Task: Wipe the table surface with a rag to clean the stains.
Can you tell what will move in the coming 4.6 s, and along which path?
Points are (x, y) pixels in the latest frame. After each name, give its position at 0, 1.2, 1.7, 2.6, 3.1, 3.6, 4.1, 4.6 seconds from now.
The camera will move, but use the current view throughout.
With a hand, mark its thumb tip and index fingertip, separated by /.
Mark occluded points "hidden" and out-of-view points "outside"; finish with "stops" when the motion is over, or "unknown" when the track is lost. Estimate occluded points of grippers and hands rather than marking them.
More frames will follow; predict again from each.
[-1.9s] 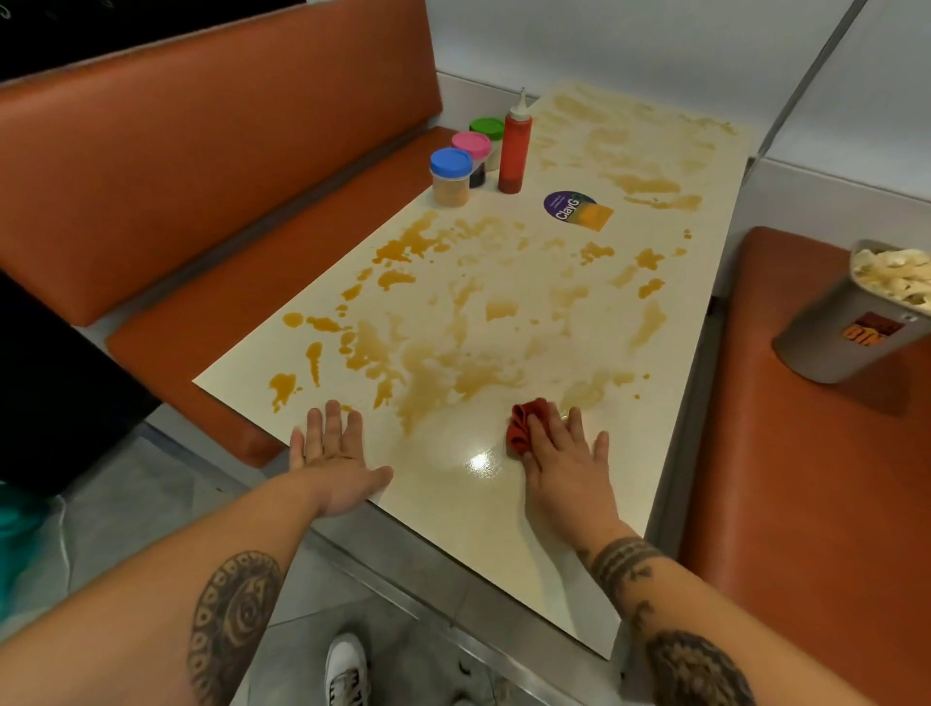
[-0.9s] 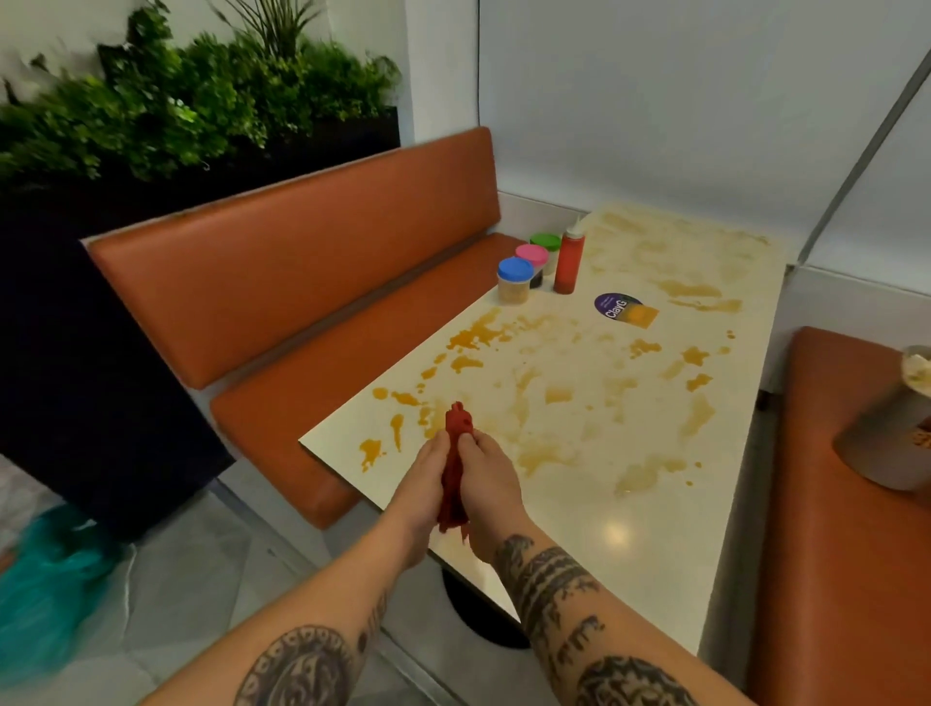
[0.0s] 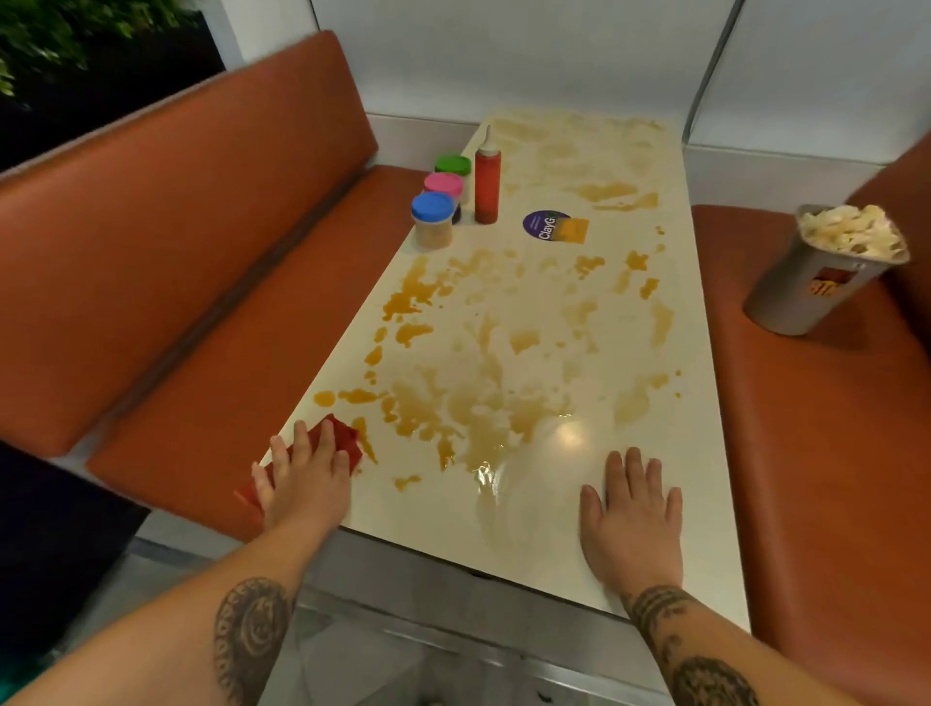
red cleaning rag: (313, 454) (393, 494) (445, 505) (468, 493) (550, 546) (638, 516) (547, 522) (605, 505)
left hand: (336, 448)/(321, 417) (431, 493)/(419, 449) (480, 506)/(477, 459) (507, 499)/(504, 453) (532, 478)/(516, 465) (448, 500)/(387, 460) stops
right hand: (595, 486)/(620, 450) (581, 493)/(622, 454) (582, 494)/(621, 454) (586, 491)/(621, 453) (544, 549)/(550, 504) (606, 529)/(638, 474) (518, 551)/(530, 482) (567, 518)/(594, 465)

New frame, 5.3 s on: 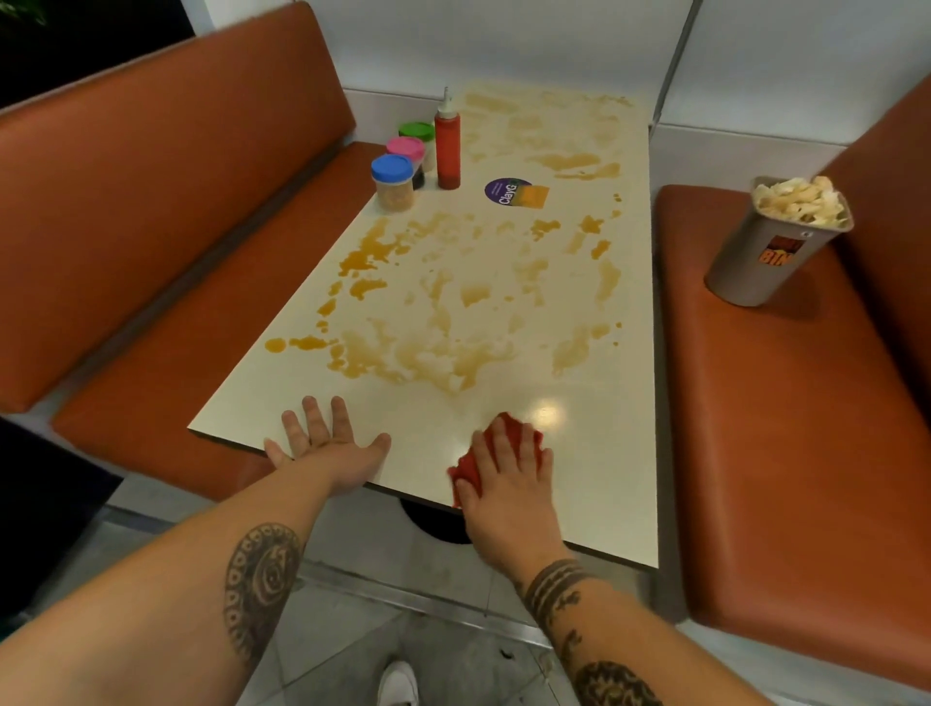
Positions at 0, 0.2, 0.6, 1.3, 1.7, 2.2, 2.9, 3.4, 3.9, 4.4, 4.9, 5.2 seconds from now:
red cleaning rag: (495, 457) (453, 495) (406, 394) (240, 339) (289, 348) (308, 353) (320, 349) (339, 352) (366, 348) (389, 363) (409, 365) (414, 357)
left hand: (387, 433)/(336, 400) (374, 425)/(334, 400) (368, 341)/(412, 365) (229, 318)/(237, 308) (300, 326)/(289, 306) (322, 337)/(313, 313) (331, 333)/(324, 312) (350, 334)/(343, 312) (379, 331)/(371, 307) (400, 350)/(399, 326) (418, 353)/(418, 326) (425, 350)/(422, 323)
right hand: (462, 471)/(478, 424) (449, 470)/(437, 476) (419, 355)/(384, 371) (568, 439)/(606, 423) (566, 438)/(604, 417) (550, 430)/(605, 407) (553, 432)/(604, 409) (553, 431)/(605, 410) (549, 431)/(589, 405) stops

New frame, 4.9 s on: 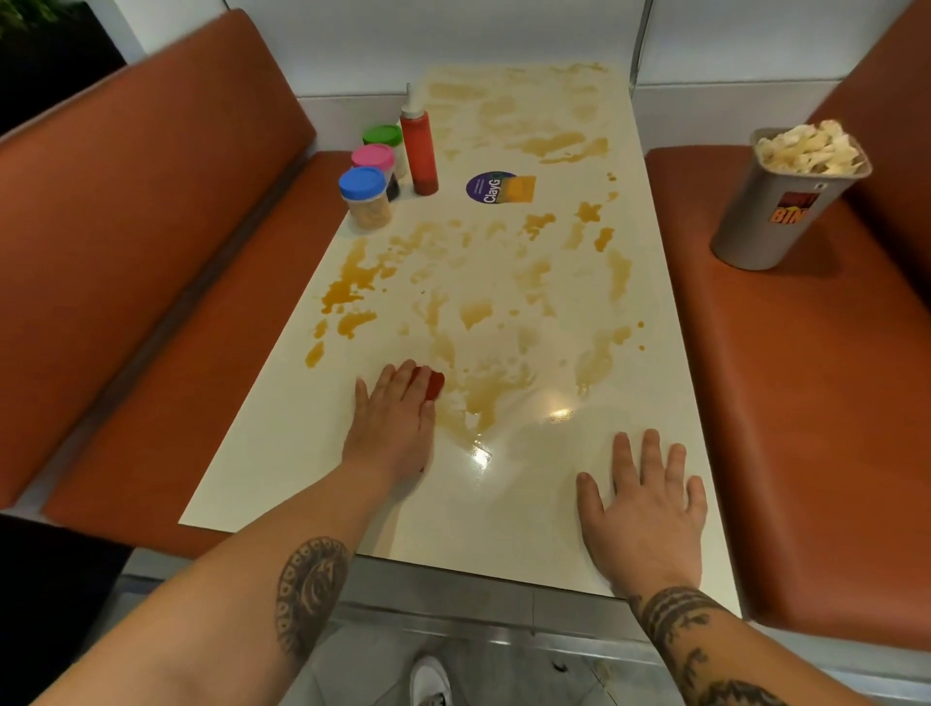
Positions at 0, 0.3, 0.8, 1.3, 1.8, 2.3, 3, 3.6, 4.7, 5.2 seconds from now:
red cleaning rag: (415, 409) (419, 398) (452, 419) (509, 423) (530, 441) (519, 389) (506, 412) (642, 395) (581, 363) (548, 362)
left hand: (423, 396)/(418, 362) (430, 390)/(421, 358) (460, 409)/(453, 375) (517, 417)/(508, 375) (402, 426)/(400, 394) (415, 387)/(402, 357) (405, 386)/(403, 357) (472, 377)/(436, 352) stops
right hand: (590, 472)/(628, 429) (590, 470)/(627, 428) (593, 472)/(630, 430) (594, 469)/(629, 429) (482, 475)/(495, 420) (483, 391)/(511, 353) (482, 428)/(477, 390) (625, 411)/(622, 361) (564, 377)/(555, 335) (527, 378)/(529, 332)

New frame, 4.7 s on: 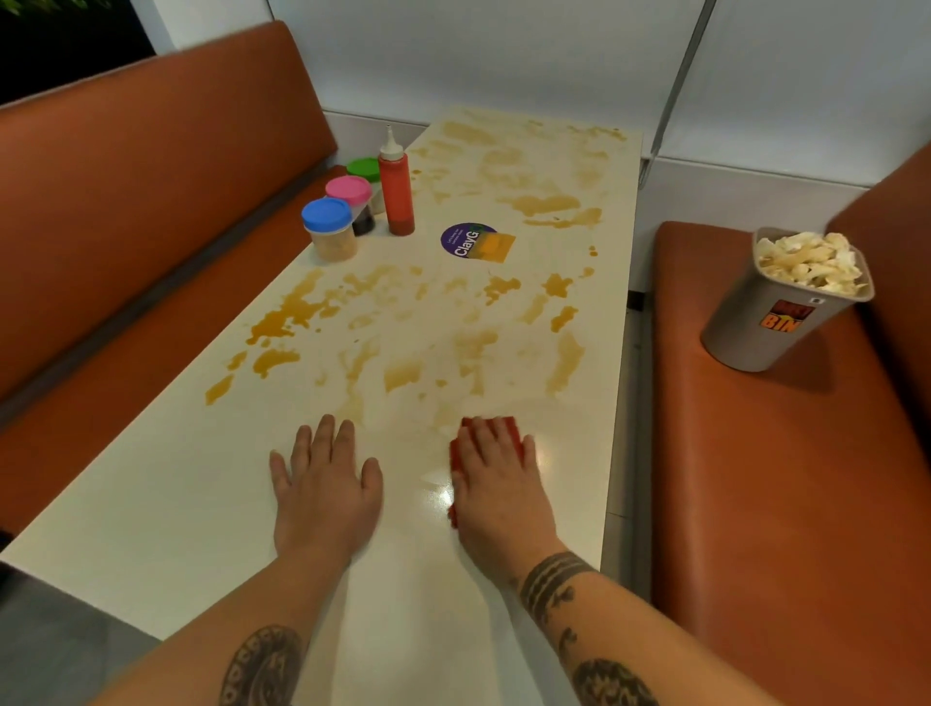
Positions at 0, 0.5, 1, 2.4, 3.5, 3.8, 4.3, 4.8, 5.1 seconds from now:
red cleaning rag: (484, 463) (452, 452) (427, 433) (527, 473) (307, 427) (250, 401) (188, 389) (228, 354) (231, 366)
left hand: (365, 456)/(341, 417) (367, 456)/(341, 416) (364, 456)/(339, 417) (365, 457)/(342, 418) (299, 392)/(333, 394) (250, 367)/(274, 368) (214, 383)/(225, 353) (229, 369)/(260, 322) (263, 363)/(282, 341)
right hand: (458, 477)/(467, 423) (422, 467)/(442, 414) (414, 446)/(407, 404) (513, 481)/(514, 430) (333, 391)/(310, 367) (259, 373)/(266, 356) (423, 446)/(465, 417) stops

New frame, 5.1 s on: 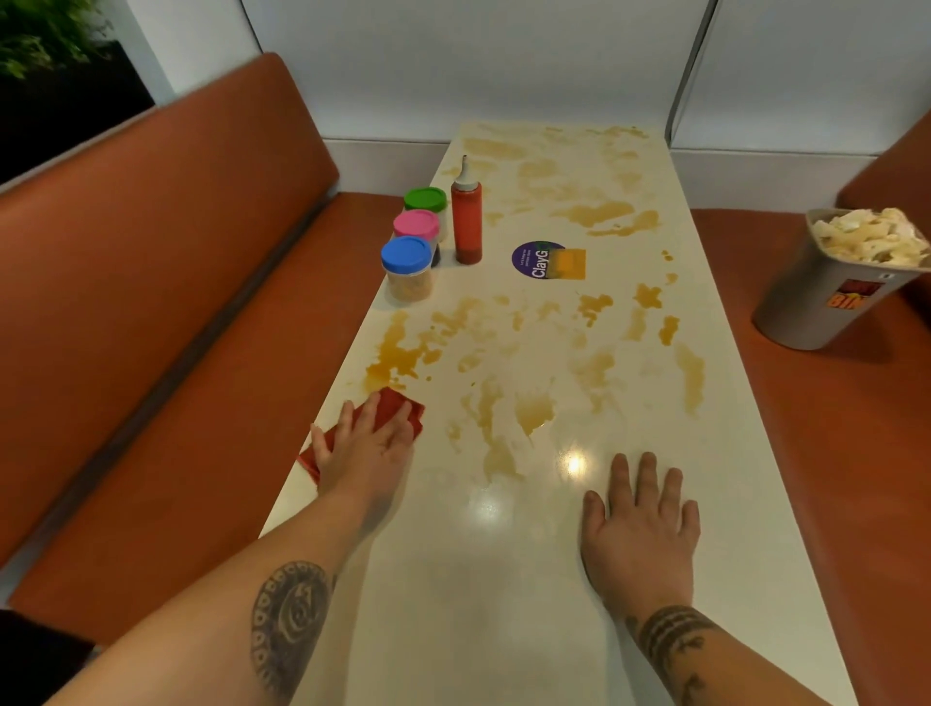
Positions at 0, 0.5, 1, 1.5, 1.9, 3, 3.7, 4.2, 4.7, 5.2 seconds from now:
red cleaning rag: (364, 434) (377, 423) (410, 424) (434, 403) (459, 393) (542, 527) (601, 496) (597, 446) (601, 427) (567, 457)
left hand: (399, 427)/(405, 398) (409, 412)/(402, 380) (443, 415)/(437, 380) (473, 400)/(468, 370) (494, 388)/(488, 356) (571, 543)/(586, 497) (570, 433)/(630, 472) (587, 373)/(628, 386) (545, 317)/(600, 381) (535, 388)/(499, 357)
right hand: (600, 492)/(627, 454) (598, 493)/(626, 452) (600, 493)/(628, 451) (599, 492)/(627, 451) (599, 491)/(627, 450) (651, 514)/(644, 473) (593, 474)/(606, 478) (634, 364)/(616, 394) (728, 293)/(683, 305) (640, 424)/(644, 412)

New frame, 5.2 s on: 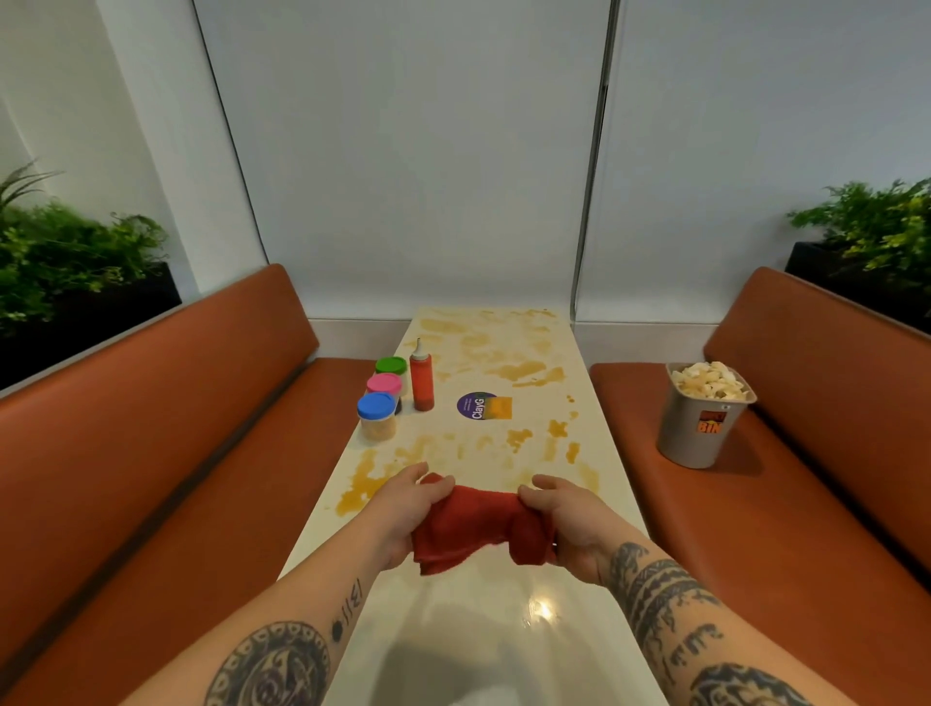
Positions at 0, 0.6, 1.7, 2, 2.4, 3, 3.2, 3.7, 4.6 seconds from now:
red cleaning rag: (480, 524) (520, 537) (457, 575) (416, 549) (379, 560) (382, 488) (366, 506) (357, 514) (357, 478)
left hand: (456, 478)/(438, 465) (499, 454)/(523, 479) (435, 567)/(442, 553) (392, 530)/(403, 527) (312, 539)/(323, 527) (295, 531)/(303, 557) (296, 531)/(303, 553) stops
right hand: (517, 494)/(524, 491) (504, 485)/(483, 450) (475, 560)/(485, 567) (438, 510)/(441, 525) (381, 518)/(407, 490) (354, 489)/(378, 461) (338, 514)/(343, 482) (330, 518)/(334, 488) (334, 477)/(335, 454)

